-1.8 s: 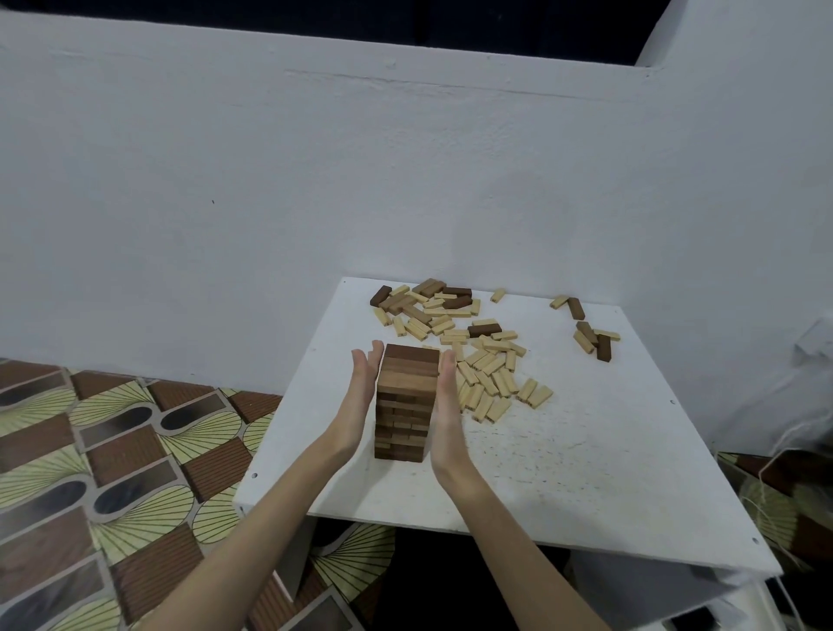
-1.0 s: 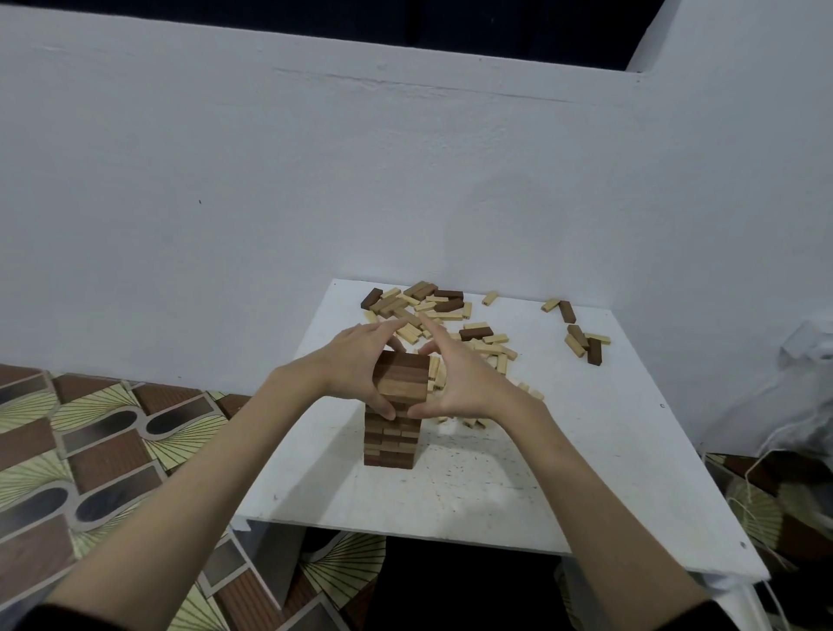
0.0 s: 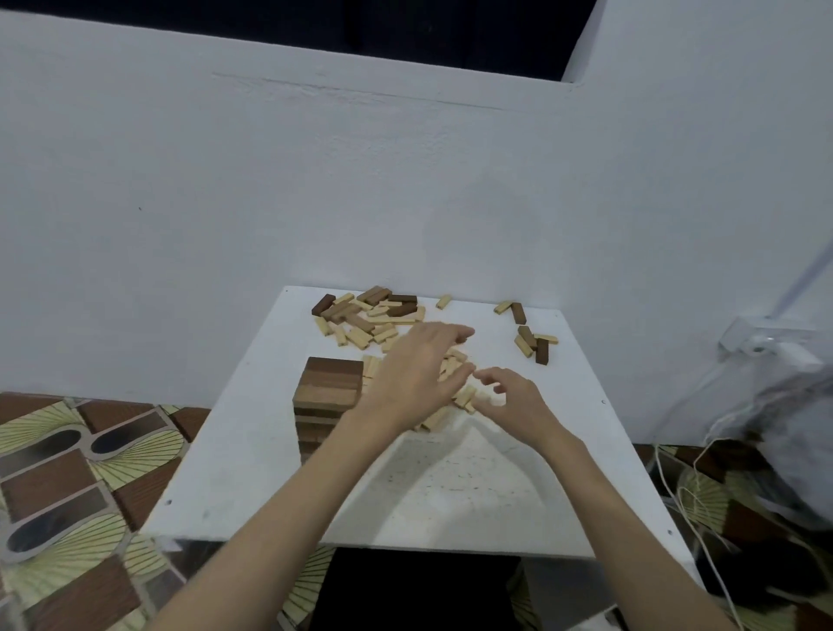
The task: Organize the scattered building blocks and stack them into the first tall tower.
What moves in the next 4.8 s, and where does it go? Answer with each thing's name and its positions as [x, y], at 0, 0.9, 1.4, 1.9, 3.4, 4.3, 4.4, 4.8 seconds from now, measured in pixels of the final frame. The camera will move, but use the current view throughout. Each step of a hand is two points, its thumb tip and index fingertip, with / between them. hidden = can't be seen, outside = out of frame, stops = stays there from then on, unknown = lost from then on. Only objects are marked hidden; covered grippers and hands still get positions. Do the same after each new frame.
dark brown wooden block: [541, 351] [541, 351] [540, 349] [521, 361] [522, 438] [494, 436] [482, 437] [461, 435]
medium brown wooden block: [527, 336] [527, 336] [527, 336] [527, 336] [521, 417] [505, 435] [494, 436] [485, 435]
light brown wooden block: [518, 312] [518, 312] [518, 312] [518, 312] [524, 386] [514, 422] [506, 425] [499, 425]
left hand: [472, 357]/[471, 321] [427, 378]/[408, 365] [479, 359]/[464, 344] [505, 351]/[502, 339] [520, 444]/[517, 412] [520, 468]/[493, 402] [508, 466]/[491, 410] [472, 462]/[468, 409]
right hand: [471, 401]/[472, 377] [471, 401]/[466, 381] [536, 355]/[540, 339] [544, 342]/[542, 326] [517, 394]/[520, 378] [522, 436]/[517, 415] [515, 441]/[510, 417] [488, 451]/[487, 444]

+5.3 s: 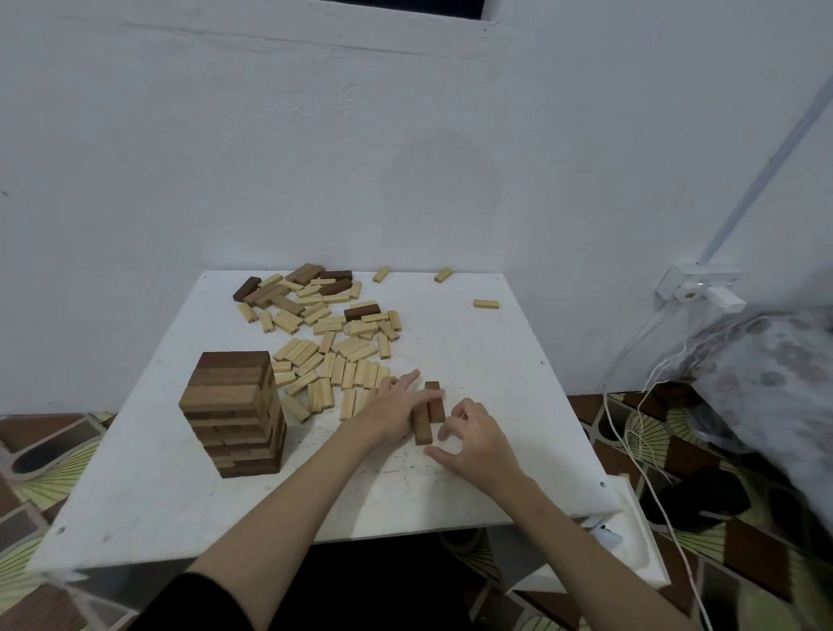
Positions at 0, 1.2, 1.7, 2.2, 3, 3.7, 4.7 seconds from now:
dark brown wooden block: hidden [396, 413] [397, 409] [387, 431] [371, 440] stops
medium brown wooden block: [422, 424] [413, 407] [409, 408] [398, 432] [388, 439] stops
light brown wooden block: [435, 402] [430, 400] [423, 408] [412, 433] [404, 438] stops
left hand: [391, 414]/[440, 387] [415, 442]/[397, 376] [416, 440]/[403, 370] [405, 462]/[397, 392] [386, 470]/[375, 383] [384, 466]/[376, 387] [390, 463]/[378, 386]
right hand: [422, 447]/[440, 436] [427, 407]/[443, 389] [437, 414]/[433, 387] [436, 436]/[421, 409] [394, 473]/[402, 382] [390, 467]/[389, 385] [382, 469]/[381, 387]

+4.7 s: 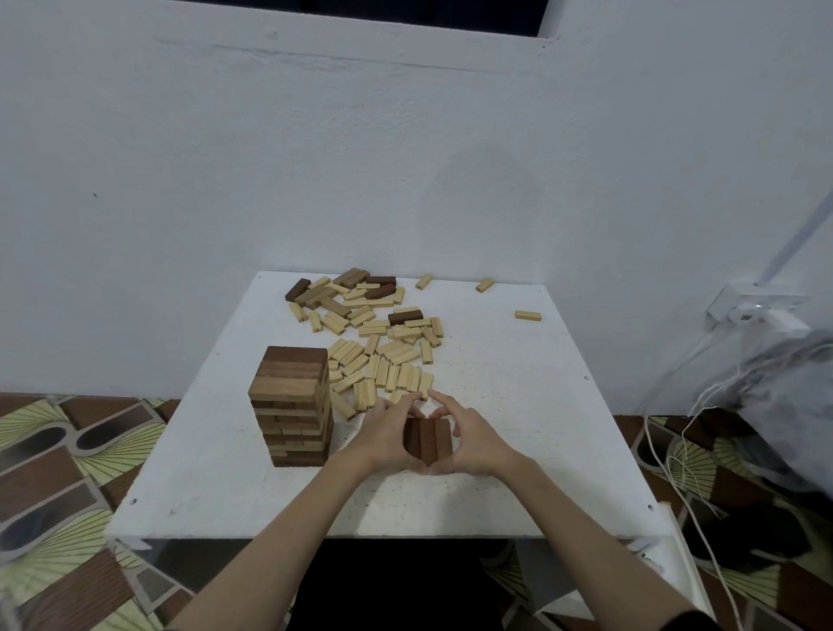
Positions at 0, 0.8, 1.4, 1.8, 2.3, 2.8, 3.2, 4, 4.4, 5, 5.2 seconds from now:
dark brown wooden block: [411, 438] [420, 363] [287, 348] [269, 359] [267, 360] [270, 362] [274, 361] [267, 364] stops
medium brown wooden block: [427, 440] [440, 368] [308, 352] [289, 361] stops
light brown wooden block: [442, 440] [460, 368] [329, 352] [309, 361] stops
left hand: [432, 465]/[422, 389] [442, 395]/[434, 301] [299, 386]/[320, 291] [279, 394]/[296, 300] [281, 394]/[295, 301] [278, 408]/[297, 299] [288, 404]/[301, 303] [235, 290]/[238, 316] [246, 287]/[251, 335] [255, 296]/[256, 321] [261, 389]/[256, 303]
right hand: [425, 470]/[425, 390] [435, 399]/[444, 303] [292, 384]/[307, 282] [274, 393]/[287, 292] [271, 397]/[284, 296] [287, 408]/[289, 296] [289, 404]/[288, 296] [313, 283]/[349, 294] [325, 284]/[332, 316] [308, 291]/[326, 315] [280, 387]/[342, 288]

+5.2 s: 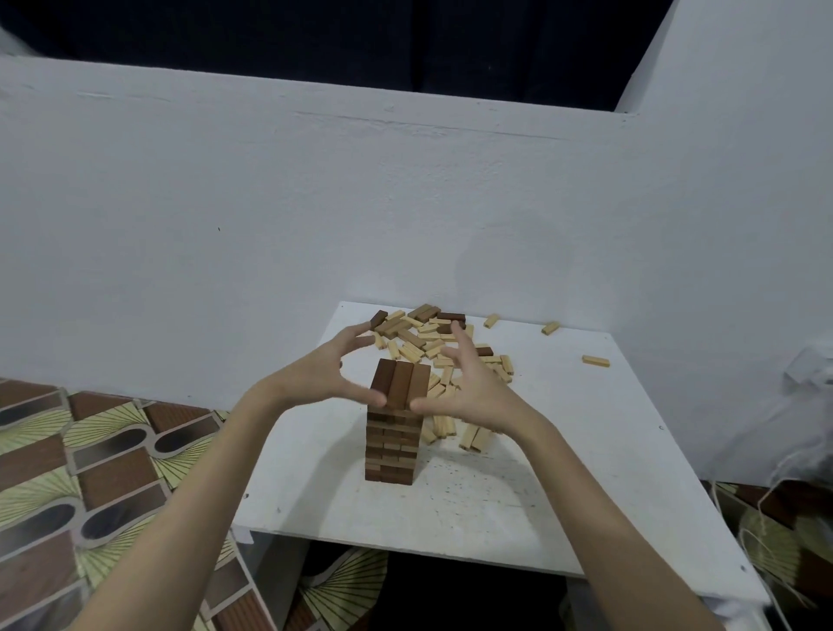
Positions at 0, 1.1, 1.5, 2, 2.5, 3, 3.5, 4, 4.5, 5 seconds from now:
dark brown wooden block: [478, 351] [478, 351] [478, 351] [478, 351] [478, 351] [478, 351] [478, 351] [492, 350] [489, 376] [485, 405]
dark brown wooden block: [377, 319] [377, 319] [377, 319] [377, 319] [377, 319] [377, 319] [377, 319] [377, 319] [385, 321] [445, 371]
light brown wooden block: hidden hidden hidden [412, 337] [412, 337] [412, 337] [412, 337] [412, 337] [417, 347] [467, 387]
medium brown wooden block: hidden hidden hidden [388, 325] [388, 325] [388, 325] [388, 325] [388, 325] [398, 328] [442, 391]
medium brown wooden block: hidden hidden hidden [398, 328] [398, 328] [398, 328] [398, 328] [398, 328] [421, 363] [449, 405]
left hand: [391, 402]/[376, 328] [412, 406]/[404, 327] [437, 331]/[429, 298] [355, 388]/[360, 378] [383, 362]/[381, 361] [409, 354]/[403, 333] [417, 355]/[416, 337] [386, 352]/[379, 345] [412, 338]/[413, 327] [442, 382]/[452, 375]
right hand: [405, 401]/[452, 320] [405, 423]/[424, 320] [508, 413]/[505, 372] [439, 417]/[447, 387] [414, 404]/[408, 381] [491, 379]/[485, 371] [428, 357]/[432, 338] [469, 365]/[471, 358] [490, 347]/[485, 329] [469, 387]/[467, 375]

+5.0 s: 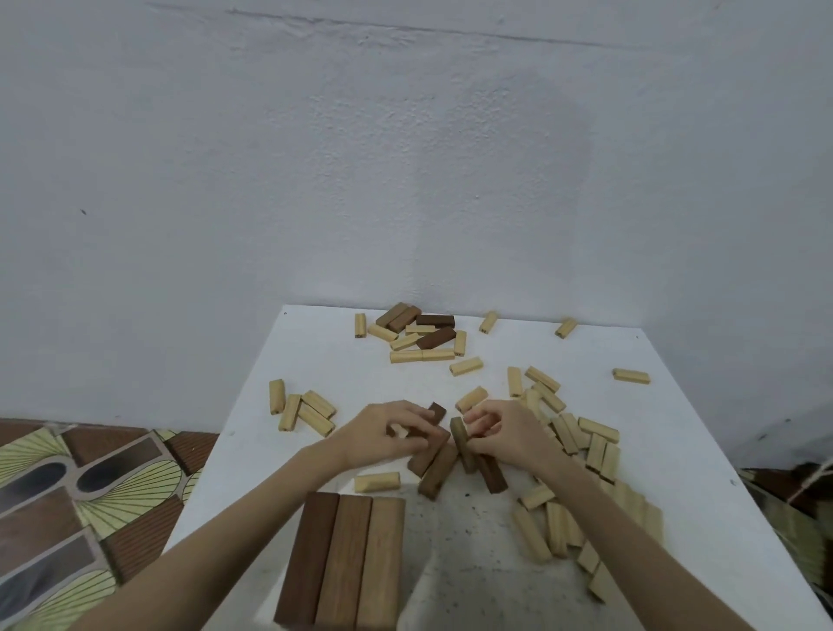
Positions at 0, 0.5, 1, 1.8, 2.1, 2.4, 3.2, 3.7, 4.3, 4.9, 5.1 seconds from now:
dark brown wooden block: [491, 471] [500, 493] [509, 517] stops
dark brown wooden block: [431, 418] [425, 441] [442, 476] stops
dark brown wooden block: [435, 320] [435, 320] [435, 320] [435, 320] [435, 320] [435, 320] [450, 351] [448, 382] [443, 426] stops
dark brown wooden block: [436, 338] [436, 338] [436, 338] [433, 343] [445, 357] [444, 355] [469, 430] stops
light brown wooden block: [392, 314] [392, 314] [392, 314] [392, 314] [392, 314] [392, 314] [401, 351] [399, 410] stops
medium brown wooden block: [405, 317] [405, 317] [405, 317] [405, 317] [405, 317] [405, 317] [421, 347] [416, 405] [420, 423] stops
light brown wooden block: [463, 444] [473, 467] [482, 491] stops
medium brown wooden block: [427, 453] [437, 477] [448, 504] stops
medium brown wooden block: [439, 470] [429, 497] [461, 526] stops
small pale wooden block: [376, 481] [367, 455] [359, 437] [363, 438] [363, 438] [363, 438] [369, 433] hidden hidden hidden hidden
left hand: [427, 443]/[441, 430] [382, 447]/[346, 412] [377, 438]/[335, 376] [426, 361]/[425, 329] [419, 382]/[408, 345] [407, 382]/[413, 379] [373, 416]/[350, 362] [366, 376]/[333, 340] [422, 362]/[424, 333] [317, 365]/[310, 340] [322, 374]/[318, 344]
right hand: [467, 444]/[462, 423] [417, 461]/[416, 423] [493, 420]/[488, 388] [457, 361]/[439, 332] [448, 355]/[443, 340] [430, 350]/[431, 336] [401, 376]/[396, 351] [418, 387]/[408, 362] [459, 340]/[449, 330] [354, 353]/[369, 320] [408, 352]/[417, 329]

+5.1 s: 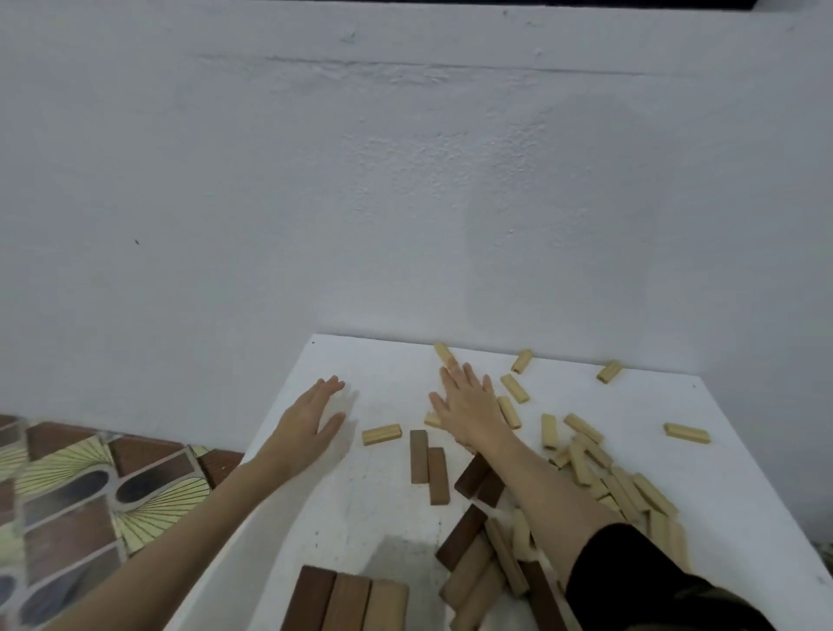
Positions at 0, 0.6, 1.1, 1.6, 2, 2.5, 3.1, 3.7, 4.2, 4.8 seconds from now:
light brown wooden block: [419, 455] [419, 455] [419, 455] [419, 455] [419, 455] [419, 455] hidden hidden [440, 566] [445, 592]
medium brown wooden block: [439, 475] [439, 475] [439, 475] [439, 475] [439, 475] [439, 475] hidden hidden [460, 546] [465, 572]
left hand: [342, 411]/[341, 378] [538, 393]/[514, 358] [460, 406]/[406, 400] [528, 416]/[489, 394] [499, 397]/[466, 375] [556, 431]/[543, 402] [471, 443]/[439, 419] [495, 500]/[469, 471] [524, 581]/[477, 528] outside/[527, 596]
right hand: [434, 390]/[445, 364] [628, 490]/[621, 468] [667, 426]/[698, 406] [605, 393]/[615, 363] [535, 365]/[525, 347] [572, 413]/[555, 392] [542, 408]/[533, 380] [581, 524]/[576, 468] outside/[623, 544] outside

